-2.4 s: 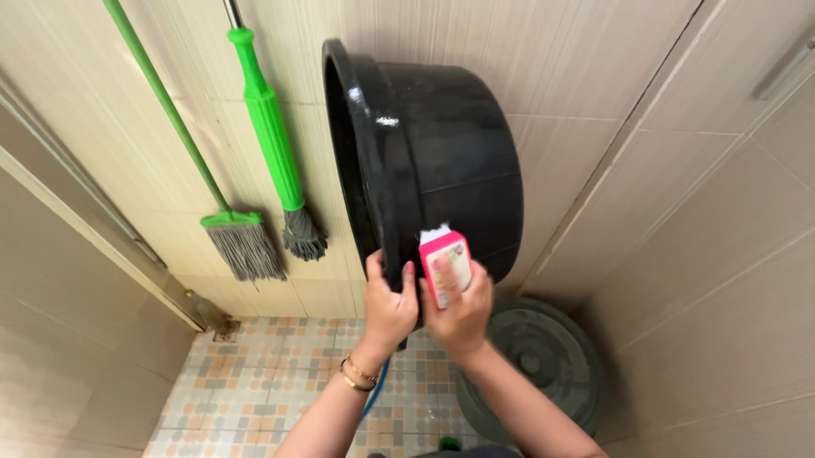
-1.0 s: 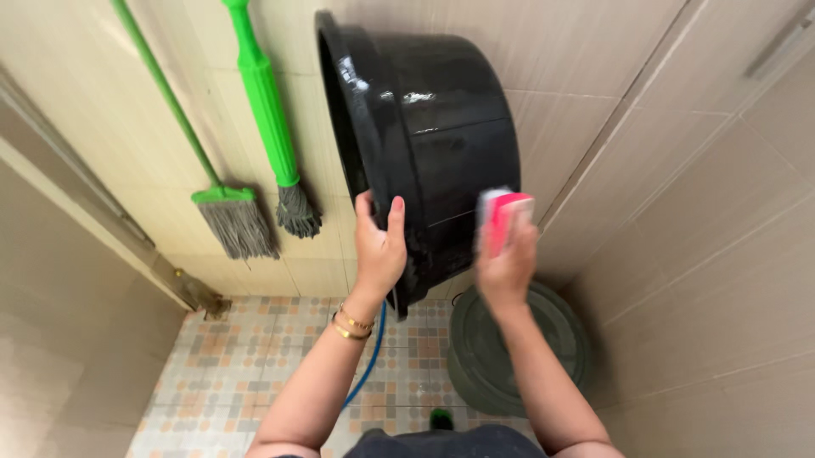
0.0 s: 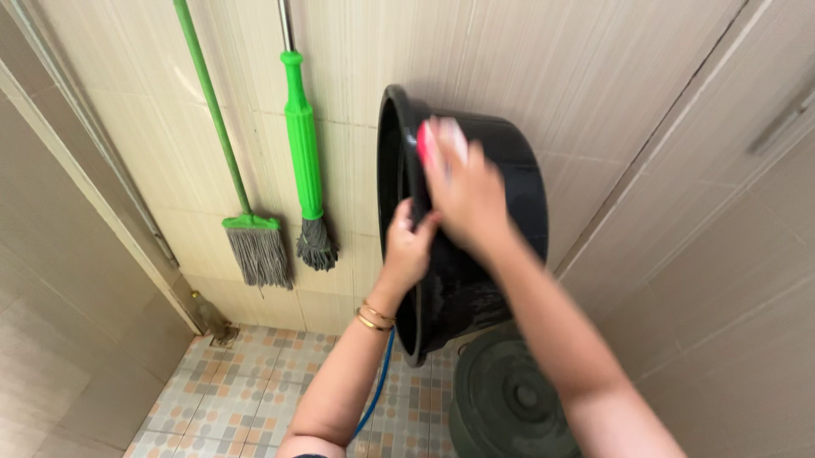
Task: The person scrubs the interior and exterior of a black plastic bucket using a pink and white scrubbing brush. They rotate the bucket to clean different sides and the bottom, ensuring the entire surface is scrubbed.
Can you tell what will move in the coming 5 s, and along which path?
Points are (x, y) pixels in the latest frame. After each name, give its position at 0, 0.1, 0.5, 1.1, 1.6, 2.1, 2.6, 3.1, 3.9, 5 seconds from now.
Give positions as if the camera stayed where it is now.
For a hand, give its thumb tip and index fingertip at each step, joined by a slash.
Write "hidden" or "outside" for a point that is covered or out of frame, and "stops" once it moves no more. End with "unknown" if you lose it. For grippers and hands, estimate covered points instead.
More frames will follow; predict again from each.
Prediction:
black plastic bucket: (461, 216) (458, 197) (462, 201) (437, 214) (445, 237) (455, 213) (449, 215) (449, 212) (449, 204) (444, 206)
pink and white scrubbing brush: (441, 146) (435, 244) (433, 158) (402, 192) (397, 160) (399, 171) (433, 284) (488, 192) (499, 256) (534, 131)
left hand: (433, 212)/(431, 197) (404, 189)/(409, 181) (381, 145)/(410, 140) (399, 239)/(377, 225) (407, 251)/(378, 242) (351, 209)/(388, 217) (381, 219)/(394, 220) (412, 216)/(421, 219) (392, 208)/(402, 211) (409, 221)/(419, 220)
right hand: (436, 172)/(438, 132) (420, 273)/(423, 240) (425, 186)/(430, 149) (396, 219)/(394, 186) (389, 183)/(377, 149) (391, 205)/(387, 163) (423, 305)/(423, 277) (462, 205)/(484, 173) (473, 282)/(499, 256) (517, 132)/(540, 103)

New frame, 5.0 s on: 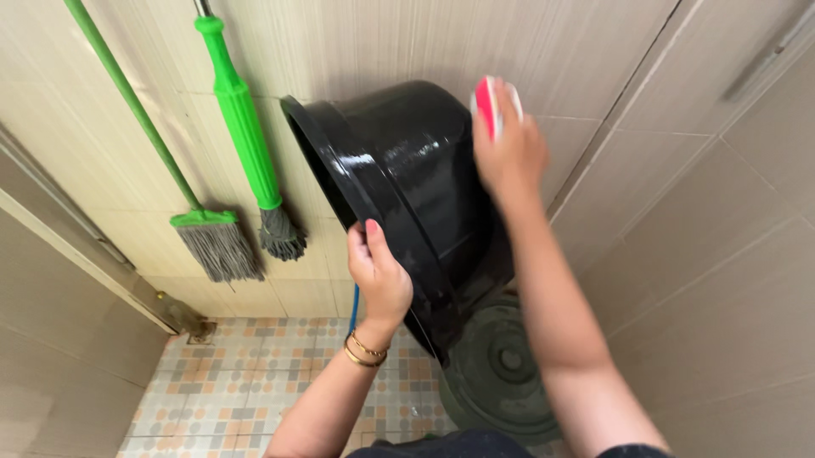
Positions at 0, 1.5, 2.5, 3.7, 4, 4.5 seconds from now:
black plastic bucket: (407, 204) (406, 185) (406, 197) (385, 172) (382, 174) (399, 191)
pink and white scrubbing brush: (494, 108) (414, 216) (331, 167) (425, 244) (427, 278) (453, 324)
left hand: (371, 225)/(383, 221) (325, 186)/(345, 186) (316, 201)/(335, 196) (271, 172)/(296, 173) (273, 174)/(298, 175) (294, 154)/(316, 162)
right hand: (476, 111)/(498, 76) (403, 248)/(414, 211) (321, 202)/(315, 158) (429, 280)/(433, 246) (421, 309)/(423, 283) (424, 347)/(460, 332)

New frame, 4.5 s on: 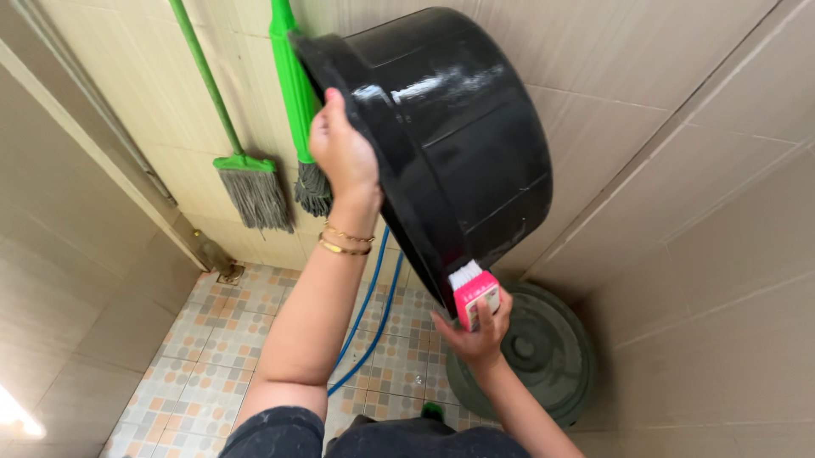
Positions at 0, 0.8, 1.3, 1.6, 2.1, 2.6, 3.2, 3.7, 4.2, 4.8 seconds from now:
black plastic bucket: (436, 146) (358, 298) (367, 343) (342, 337) (378, 268) (459, 160) (476, 171) (462, 151) (457, 168) (457, 163)
pink and white scrubbing brush: (474, 293) (417, 224) (491, 281) (486, 281) (503, 241) (588, 147) (475, 208) (431, 212) (417, 146) (385, 165)
left hand: (327, 92)/(350, 104) (409, 246)/(387, 233) (329, 306)/(313, 285) (333, 301)/(332, 282) (335, 269)/(339, 225) (391, 186)/(397, 136) (433, 154)/(441, 122) (398, 232)/(390, 215) (387, 241)/(379, 213) (444, 236)/(404, 201)
right hand: (440, 312)/(481, 302) (410, 227)/(430, 202) (491, 277)/(498, 264) (491, 278)/(494, 265) (518, 244)/(497, 230) (584, 162)/(628, 138) (451, 226)/(478, 207) (431, 247)/(427, 216) (421, 176)/(404, 157) (397, 206)/(376, 199)

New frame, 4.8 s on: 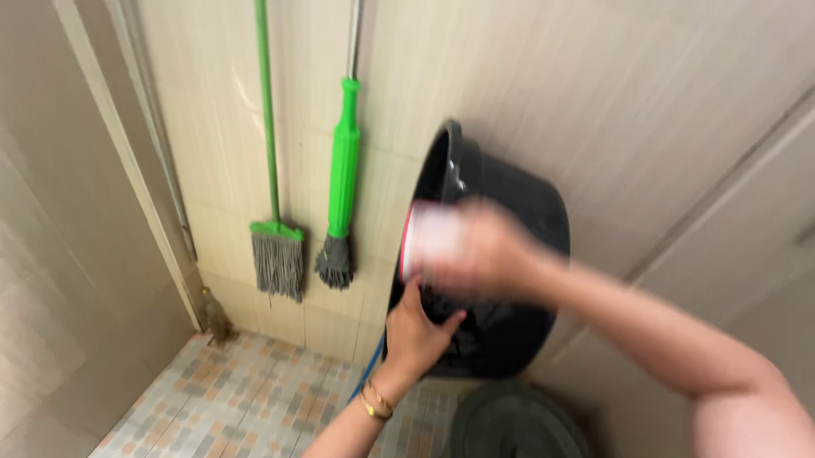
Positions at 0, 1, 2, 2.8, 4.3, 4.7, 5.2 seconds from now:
black plastic bucket: (484, 254) (495, 239) (492, 253) (493, 246) (490, 240) (482, 256) (479, 268)
pink and white scrubbing brush: (433, 243) (511, 246) (581, 243) (495, 324) (469, 249) stops
left hand: (463, 316)/(433, 279) (452, 292)/(446, 284) (457, 294)/(455, 288) (443, 270)/(442, 266) (435, 238)/(441, 222) (429, 237)/(438, 224) (428, 218)/(437, 207)
right hand: (435, 278)/(422, 268) (500, 248)/(525, 215) (559, 244)/(586, 250) (495, 330)/(520, 314) (453, 282)/(461, 249) (475, 277)/(460, 269) (459, 255)/(466, 231)

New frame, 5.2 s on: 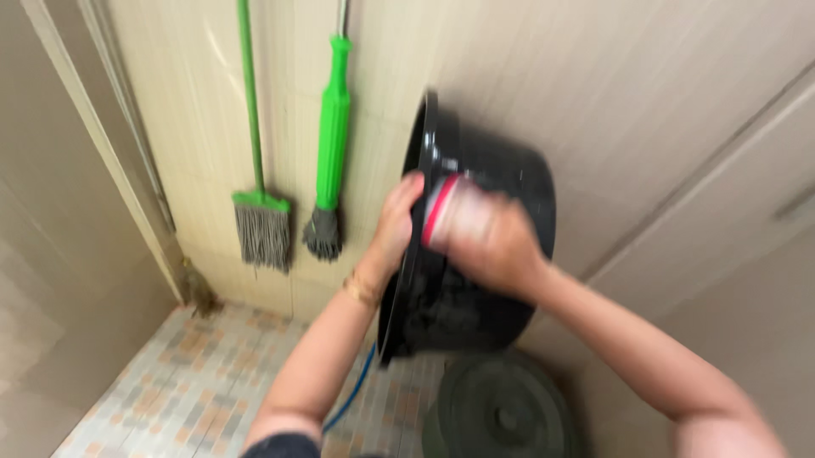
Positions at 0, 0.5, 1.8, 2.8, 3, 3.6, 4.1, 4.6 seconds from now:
black plastic bucket: (469, 235) (466, 231) (449, 224) (463, 233) (471, 240) (479, 241) (474, 240) (474, 235)
pink and white scrubbing brush: (456, 214) (451, 182) (403, 235) (493, 229) (441, 374) (527, 329) (473, 260) (464, 246)
left hand: (418, 184)/(427, 173) (428, 318)/(393, 261) (414, 294)/(383, 271) (417, 281)/(414, 279) (434, 290)/(432, 286) (413, 294)/(412, 290) (412, 276)/(409, 276) (404, 270)/(399, 279)
right hand: (450, 222)/(458, 198) (431, 205)/(455, 169) (403, 267)/(396, 245) (468, 237)/(495, 213) (408, 377)/(443, 364) (500, 331)/(546, 318) (447, 277)/(469, 254) (430, 269)/(454, 242)

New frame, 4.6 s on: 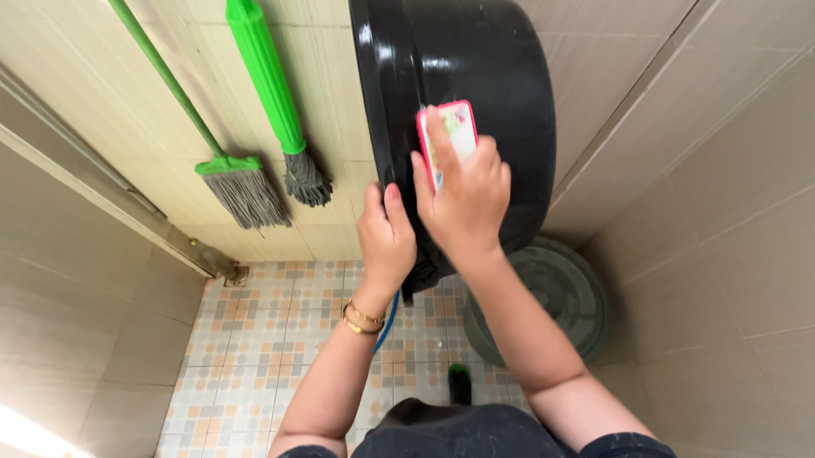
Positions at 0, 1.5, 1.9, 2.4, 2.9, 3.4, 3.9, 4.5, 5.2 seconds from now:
black plastic bucket: (456, 127) (461, 122) (445, 128) (441, 122) (447, 118) (451, 106) (455, 127) (445, 154) (395, 176)
pink and white scrubbing brush: (448, 142) (521, 186) (560, 211) (480, 234) (440, 110) (407, 56) (401, 24) (430, 240) (463, 265)
left hand: (393, 188)/(393, 199) (400, 148)/(406, 169) (380, 149)/(388, 169) (368, 140)/(377, 165) (383, 146)/(397, 159) (395, 142)/(408, 149) (398, 141)/(408, 159) (455, 121)/(450, 140) (280, 108)/(285, 111)
right hand: (421, 179)/(435, 141) (512, 193)/(538, 171) (551, 215)/(591, 203) (464, 255)/(476, 245) (425, 144)/(438, 101) (392, 98)/(393, 42) (380, 40)/outside (417, 267)/(444, 251) (446, 293)/(483, 252)

